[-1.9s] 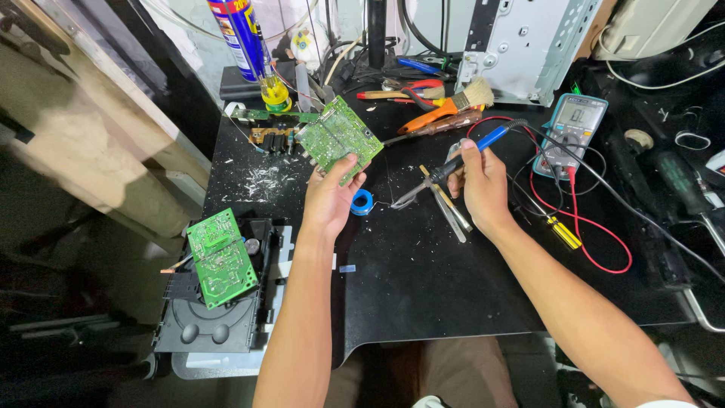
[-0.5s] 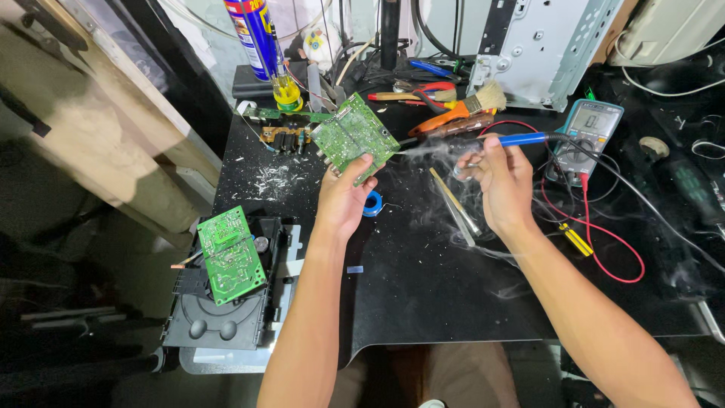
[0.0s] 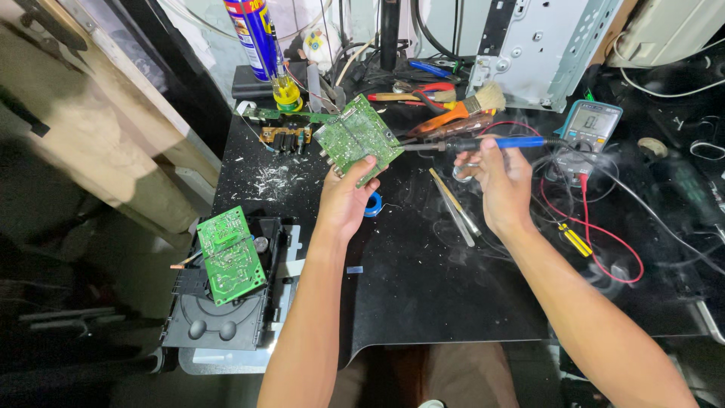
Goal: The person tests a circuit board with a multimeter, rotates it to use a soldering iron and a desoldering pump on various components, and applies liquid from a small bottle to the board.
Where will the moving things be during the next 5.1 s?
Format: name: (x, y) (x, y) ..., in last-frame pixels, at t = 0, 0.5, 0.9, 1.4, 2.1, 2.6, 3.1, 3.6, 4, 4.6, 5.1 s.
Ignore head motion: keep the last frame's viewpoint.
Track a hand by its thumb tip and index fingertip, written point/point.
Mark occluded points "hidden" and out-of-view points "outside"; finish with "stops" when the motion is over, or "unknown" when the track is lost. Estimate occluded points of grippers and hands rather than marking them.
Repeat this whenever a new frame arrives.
green circuit board with metal jacks: (359, 138) (357, 139) (359, 138) (360, 137) (360, 139) (360, 142) (360, 141) (360, 141) (365, 144) (395, 178) (400, 185)
blue-handled soldering iron: (470, 144) (470, 144) (473, 145) (474, 142) (472, 144) (470, 147) (469, 147) (471, 148) (489, 139) (491, 133) (487, 133)
left hand: (372, 159)/(369, 147) (369, 160)/(368, 149) (371, 160)/(370, 147) (372, 159)/(371, 149) (372, 160)/(370, 149) (374, 163)/(373, 152) (373, 163)/(372, 151) (371, 164)/(370, 152) (376, 166)/(371, 151) (392, 177)/(375, 143) (383, 170)/(370, 153)
right hand: (490, 142)/(480, 142) (489, 139)/(478, 144) (493, 138)/(482, 142) (494, 138)/(482, 145) (491, 139)/(480, 143) (489, 141)/(480, 143) (489, 143)/(479, 144) (490, 142)/(482, 144) (506, 137)/(499, 133) (513, 126)/(503, 128) (513, 125)/(501, 128)

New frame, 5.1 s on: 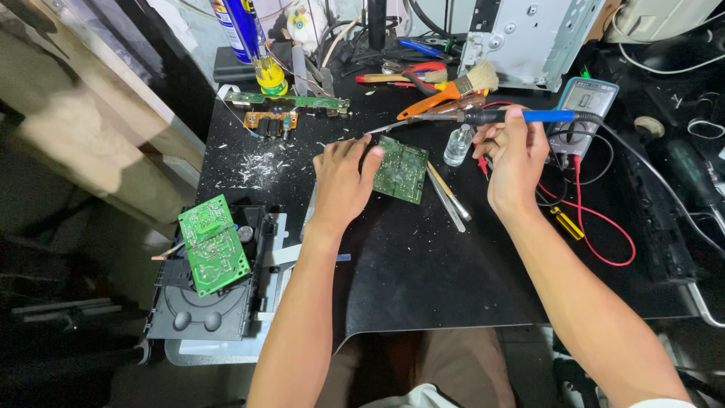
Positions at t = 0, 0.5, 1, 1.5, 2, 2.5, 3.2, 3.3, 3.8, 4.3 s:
blue-handled soldering iron: (491, 117) (494, 117) (489, 120) (454, 147) (452, 153) (454, 145) (455, 149) (454, 149) (454, 157) (455, 158)
left hand: (380, 154)/(368, 136) (390, 182)/(369, 164) (364, 167)/(376, 147) (357, 168)/(354, 141) (350, 167)/(350, 142) (346, 158)/(350, 151) (352, 166)/(357, 161) (354, 171)/(363, 166) (368, 178)/(367, 164) (365, 181)/(368, 164)
right hand: (517, 109)/(505, 112) (520, 110)/(509, 113) (512, 112)/(502, 115) (469, 135)/(460, 135) (462, 141)/(456, 141) (469, 132)/(462, 132) (467, 135)/(459, 140) (467, 135)/(459, 140) (466, 149)/(459, 144) (469, 152)/(463, 146)

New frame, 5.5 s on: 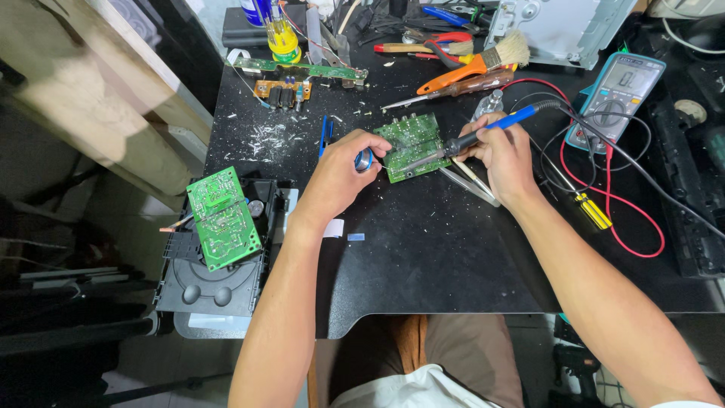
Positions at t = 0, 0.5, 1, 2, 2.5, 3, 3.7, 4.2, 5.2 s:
right hand: (482, 132)/(478, 129) (482, 131)/(476, 130) (487, 130)/(481, 127) (480, 133)/(475, 129) (486, 117)/(482, 118) (479, 117)/(473, 120) stops

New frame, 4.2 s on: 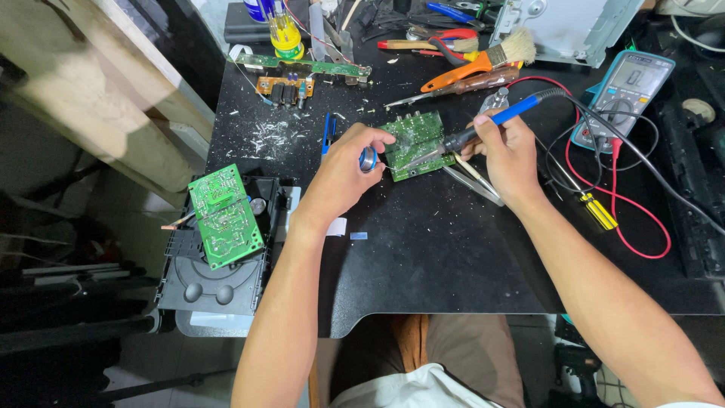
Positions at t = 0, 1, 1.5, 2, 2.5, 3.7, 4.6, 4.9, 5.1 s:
blue-handled soldering iron: (469, 134) (469, 135) (468, 137) (470, 137) (501, 116) (629, 44) outside outside outside
blue solder wire spool: (367, 159) (369, 159) (371, 161) (367, 157) (358, 147) (385, 144) hidden hidden hidden
left hand: (382, 168)/(389, 139) (383, 170)/(391, 141) (383, 169)/(392, 141) (382, 164)/(387, 137) (374, 149)/(367, 130) (400, 146)/(397, 117) outside outside outside
right hand: (480, 119)/(476, 119) (482, 121)/(476, 122) (480, 122)/(477, 122) (481, 123)/(477, 124) (521, 105)/(513, 105) (591, 91)/(600, 68) outside outside outside

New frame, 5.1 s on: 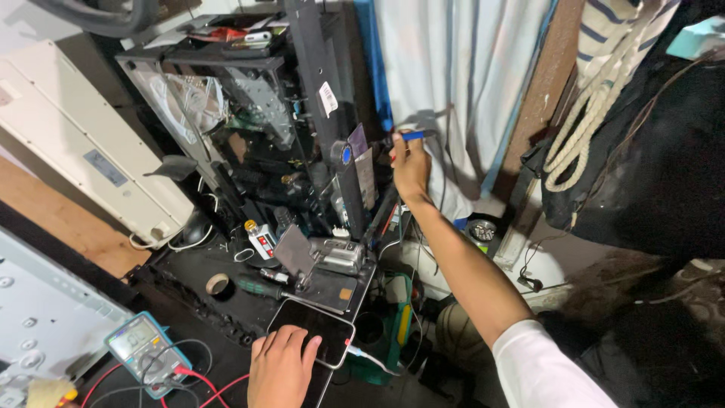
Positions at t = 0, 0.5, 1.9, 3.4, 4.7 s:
blue-handled soldering iron: (402, 137) (385, 135) hidden hidden hidden
left hand: (316, 340)/(305, 330) (314, 337)/(306, 328) (240, 387)/(224, 370) outside outside
right hand: (397, 134)/(399, 132) (377, 138)/(380, 135) (335, 189)/(336, 191) outside outside

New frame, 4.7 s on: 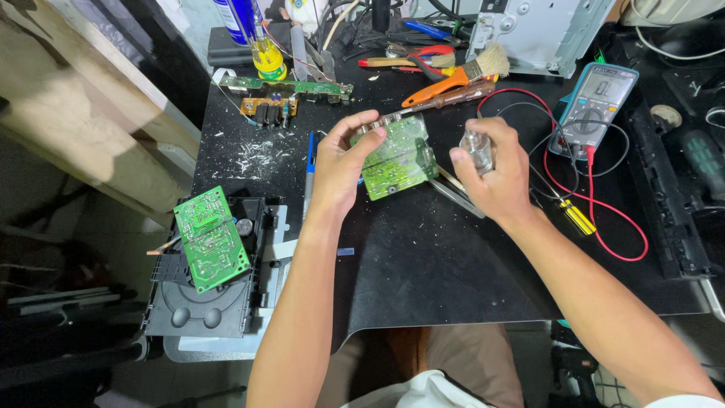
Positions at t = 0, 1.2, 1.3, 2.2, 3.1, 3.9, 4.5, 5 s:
green circuit board with metal jacks: (394, 156) (392, 170) (394, 170) (406, 168) (396, 147) (401, 137) (412, 145) (418, 149)
small clear spray bottle: (478, 151) (459, 172) (460, 173) (463, 169) (463, 170) (469, 134) (469, 117) (469, 117)
left hand: (382, 134)/(376, 116) (379, 128)/(388, 127) (379, 127)/(390, 129) (375, 127)/(391, 132) (349, 115)/(372, 114) (387, 145)/(374, 102) (405, 145)/(391, 111) (418, 156)/(406, 114)
right hand: (455, 151)/(476, 125) (443, 164)/(445, 149) (443, 165)/(443, 154) (444, 162)/(443, 150) (441, 164)/(443, 155) (457, 152)/(470, 113) (440, 159)/(449, 123) (442, 143)/(450, 135)

